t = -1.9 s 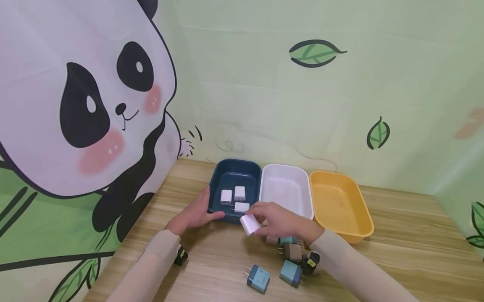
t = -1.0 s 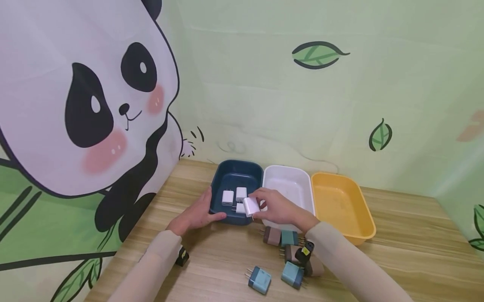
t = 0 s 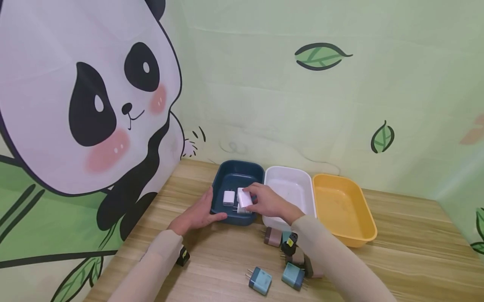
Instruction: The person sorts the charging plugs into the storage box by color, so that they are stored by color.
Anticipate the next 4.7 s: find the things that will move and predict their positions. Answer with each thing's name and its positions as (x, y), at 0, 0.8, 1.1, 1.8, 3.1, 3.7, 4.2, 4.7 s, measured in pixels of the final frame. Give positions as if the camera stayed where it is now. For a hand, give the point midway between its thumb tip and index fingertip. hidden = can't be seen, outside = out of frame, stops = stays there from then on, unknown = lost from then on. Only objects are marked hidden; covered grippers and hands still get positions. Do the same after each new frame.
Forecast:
white charging plug: (245, 199) (234, 203) (231, 203) (229, 205) (223, 208) stops
right hand: (241, 196) (231, 200) (228, 199) (226, 200) (253, 196) (275, 199) (292, 203) (293, 206)

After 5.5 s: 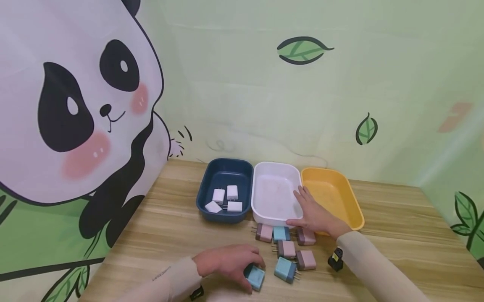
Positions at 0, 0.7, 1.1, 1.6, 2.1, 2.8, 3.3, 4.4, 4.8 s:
blue charging plug: (255, 277) (256, 275) (256, 254) (254, 226) (261, 207) (265, 195) (269, 193) (266, 194) (274, 198)
left hand: (255, 269) (255, 267) (257, 248) (256, 222) (261, 204) (264, 192) (267, 190) (264, 186) (261, 190)

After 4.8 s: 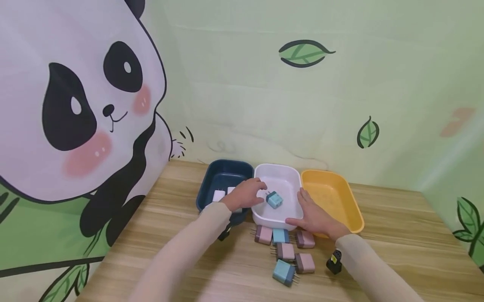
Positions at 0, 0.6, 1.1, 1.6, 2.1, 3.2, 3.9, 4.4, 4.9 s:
blue charging plug: (284, 273) (284, 273) (284, 273) (284, 273) (284, 272) (278, 271) (266, 240) (261, 221) (261, 206)
left hand: (261, 191) (271, 227) (277, 254) (278, 259) (278, 263) (275, 262) (264, 233) (259, 216) (259, 202)

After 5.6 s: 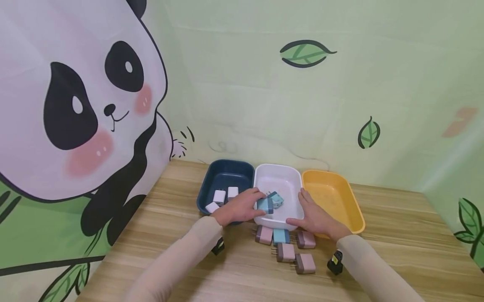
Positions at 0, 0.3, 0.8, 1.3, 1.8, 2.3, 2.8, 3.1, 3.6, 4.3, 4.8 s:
left hand: (262, 201) (261, 202) (261, 202) (261, 201) (261, 202) (261, 202) (266, 216) (272, 228) (273, 232) (275, 234) (280, 231)

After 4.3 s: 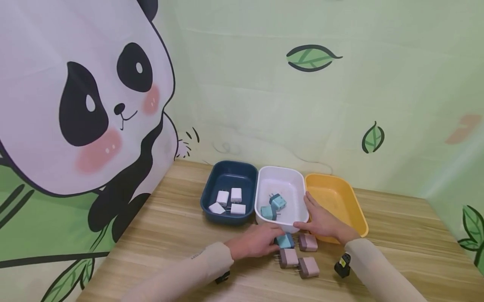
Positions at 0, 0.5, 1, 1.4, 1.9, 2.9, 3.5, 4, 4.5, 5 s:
blue charging plug: (285, 241) (286, 240) (285, 242) (284, 243) (281, 244) (268, 211) (276, 208) (279, 210) (282, 211) (284, 212)
left hand: (278, 236) (282, 233) (281, 234) (278, 237) (276, 235) (264, 206) (270, 202) (274, 205) (277, 205) (279, 207)

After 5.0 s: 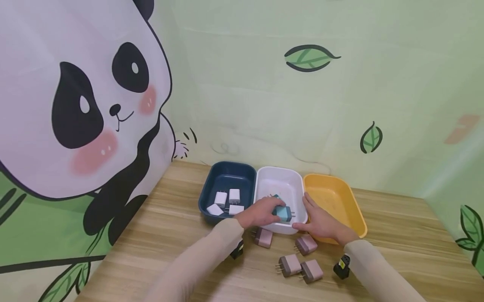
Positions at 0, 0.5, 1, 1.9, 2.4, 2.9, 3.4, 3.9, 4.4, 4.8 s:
left hand: (278, 207) (280, 208) (282, 207) (265, 220) (263, 232) (262, 234) (263, 233) (264, 237) (263, 238) (267, 237)

